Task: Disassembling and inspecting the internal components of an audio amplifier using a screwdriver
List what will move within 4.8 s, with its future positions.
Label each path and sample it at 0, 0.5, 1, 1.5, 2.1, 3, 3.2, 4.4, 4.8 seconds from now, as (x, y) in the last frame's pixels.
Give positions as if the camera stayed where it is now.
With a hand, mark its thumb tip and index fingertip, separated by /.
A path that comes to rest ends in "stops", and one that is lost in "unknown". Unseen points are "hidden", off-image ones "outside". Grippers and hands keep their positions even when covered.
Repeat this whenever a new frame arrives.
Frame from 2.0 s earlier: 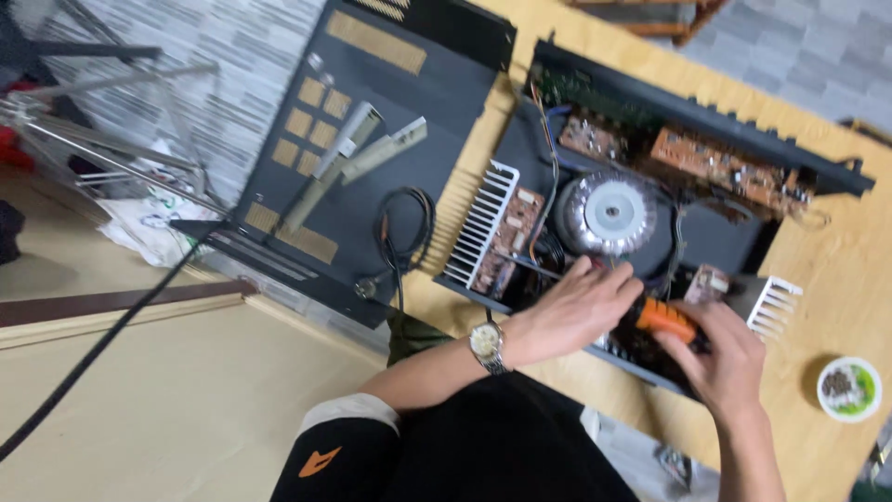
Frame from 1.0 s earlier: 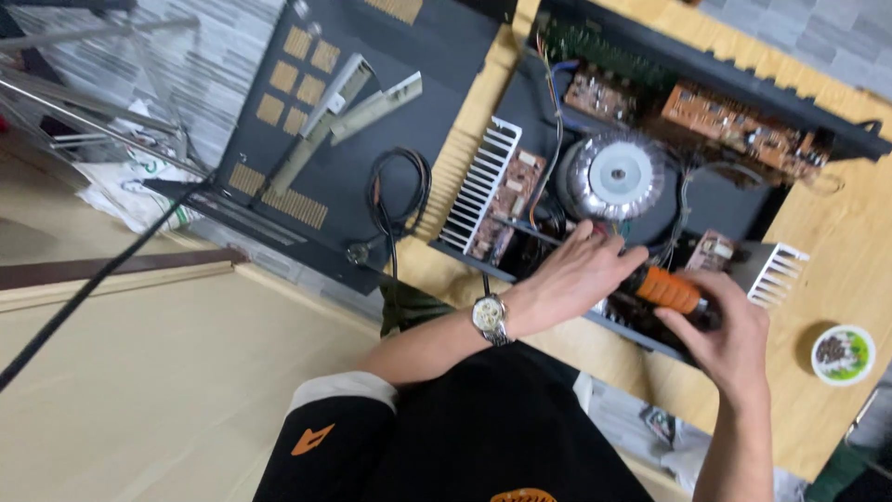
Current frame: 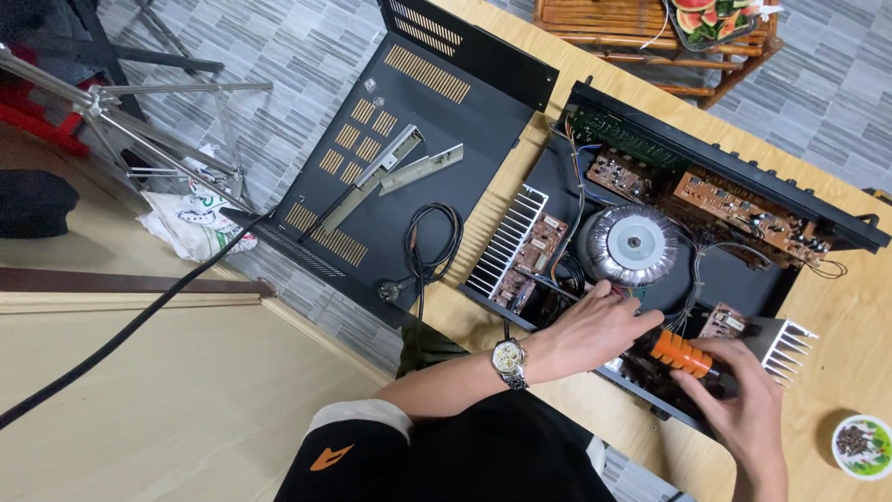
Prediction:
left hand: (617, 322)/(642, 328) (616, 323)/(643, 328) (617, 326)/(641, 329) (628, 327)/(635, 331) (617, 332)/(660, 340) (606, 330)/(655, 330) (623, 331)/(649, 330) (625, 337)/(652, 321) (623, 330)/(651, 323)
right hand: (678, 371)/(696, 346) (695, 371)/(694, 344) (688, 363)/(684, 348) (687, 363)/(689, 339) (677, 366)/(681, 342) (656, 373)/(679, 335) (667, 371)/(674, 338) (653, 366)/(670, 337) (657, 364)/(670, 336)

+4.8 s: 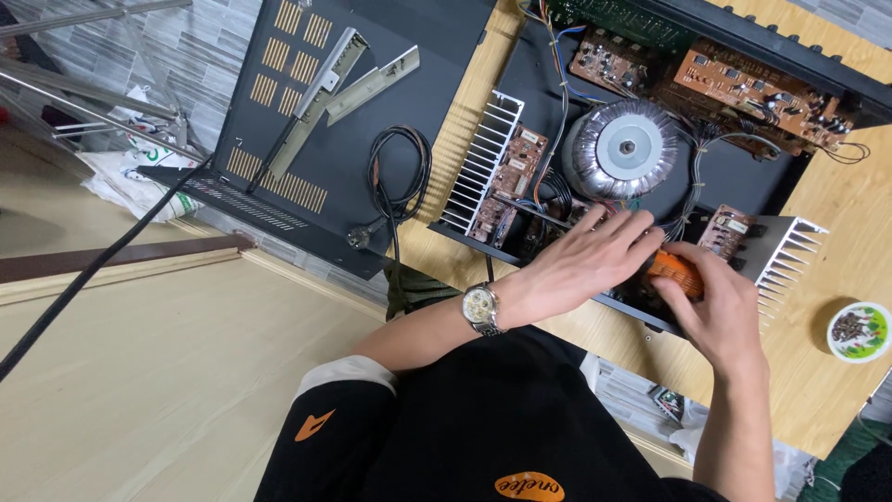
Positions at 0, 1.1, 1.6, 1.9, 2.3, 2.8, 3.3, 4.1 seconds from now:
left hand: (619, 249)/(650, 238) (633, 268)/(657, 245) (631, 260)/(658, 237) (598, 246)/(645, 253) (633, 272)/(643, 249) (624, 268)/(637, 251) (615, 260)/(645, 239) (612, 249)/(651, 251)

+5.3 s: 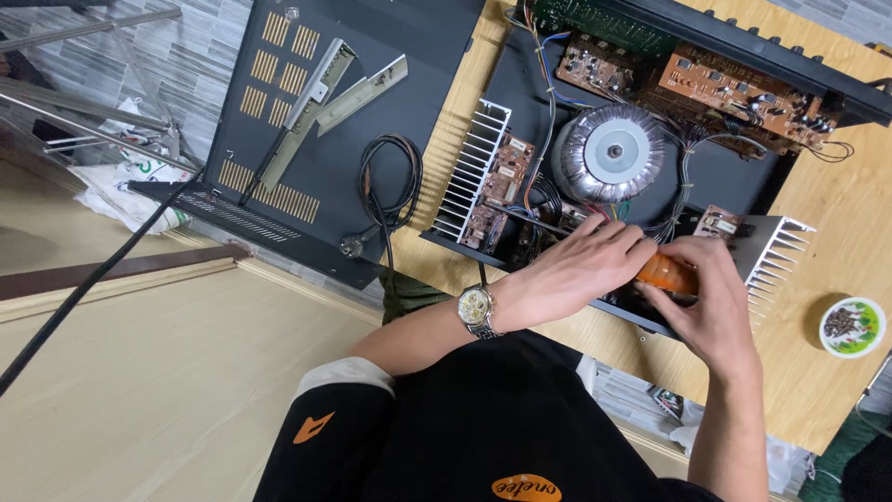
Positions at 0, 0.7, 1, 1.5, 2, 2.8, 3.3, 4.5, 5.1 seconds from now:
left hand: (617, 263)/(642, 258) (595, 252)/(639, 251) (613, 263)/(629, 253) (607, 260)/(633, 245) (616, 265)/(634, 245) (615, 268)/(629, 257) (621, 273)/(636, 248) (592, 245)/(635, 244) (618, 265)/(642, 239)
right hand: (636, 288)/(666, 250) (650, 276)/(670, 244) (639, 284)/(663, 246) (643, 278)/(665, 245) (643, 282)/(671, 241) (631, 287)/(659, 243) (638, 283)/(660, 242) stops

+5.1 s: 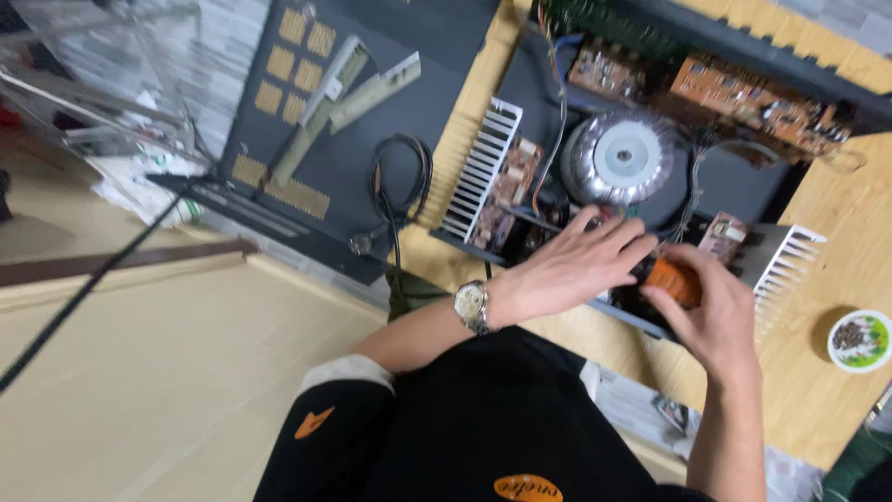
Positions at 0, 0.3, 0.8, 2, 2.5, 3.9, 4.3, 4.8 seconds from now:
orange-handled screwdriver: (651, 273) (656, 270) (656, 273) (666, 276) (676, 271) stops
small brown circuit board: (506, 192) (506, 192) (506, 192) (506, 192) (506, 192) (526, 160) stops
left hand: (625, 269)/(649, 244) (605, 260)/(640, 260) (619, 262)/(639, 266) (540, 219)/(536, 220) (484, 228)/(504, 199) (495, 220)/(503, 199) (496, 217)/(506, 209) (512, 206)/(500, 212)
right hand: (643, 289)/(669, 250) (643, 291)/(672, 245) (647, 289)/(684, 241) (665, 285)/(696, 264) (677, 278)/(707, 262) stops

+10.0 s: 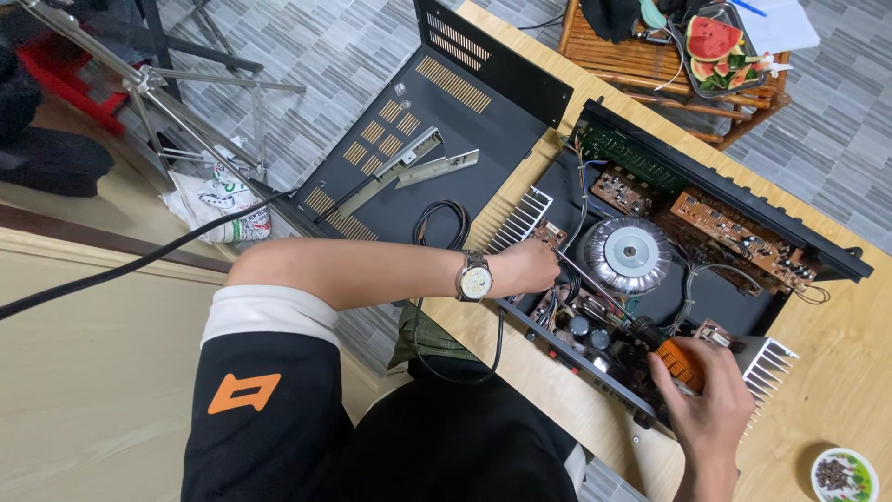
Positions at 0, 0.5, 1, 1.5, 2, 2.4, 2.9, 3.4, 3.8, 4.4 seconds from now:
orange-handled screwdriver: (655, 340) (656, 345) (656, 340) (656, 341) (653, 341) (657, 339) (680, 341) stops
small brown circuit board: (548, 237) (544, 242) (549, 236) (549, 236) (544, 244) (548, 236) (567, 210) (555, 224) (566, 189) (508, 152)
left hand: (535, 271)/(525, 273) (527, 275)/(520, 279) (528, 278)/(531, 274) (527, 272)/(521, 273) (523, 278)/(523, 270) (525, 271)/(529, 262) (549, 234)/(550, 231) (553, 203)/(561, 196) (557, 158)/(557, 159) (497, 120)/(513, 120)
right hand: (655, 354)/(680, 340) (655, 354)/(678, 341) (658, 352)/(679, 340) (656, 352)/(678, 339) (655, 353)/(679, 339) (655, 350)/(681, 340) (678, 347)/(705, 347) stops

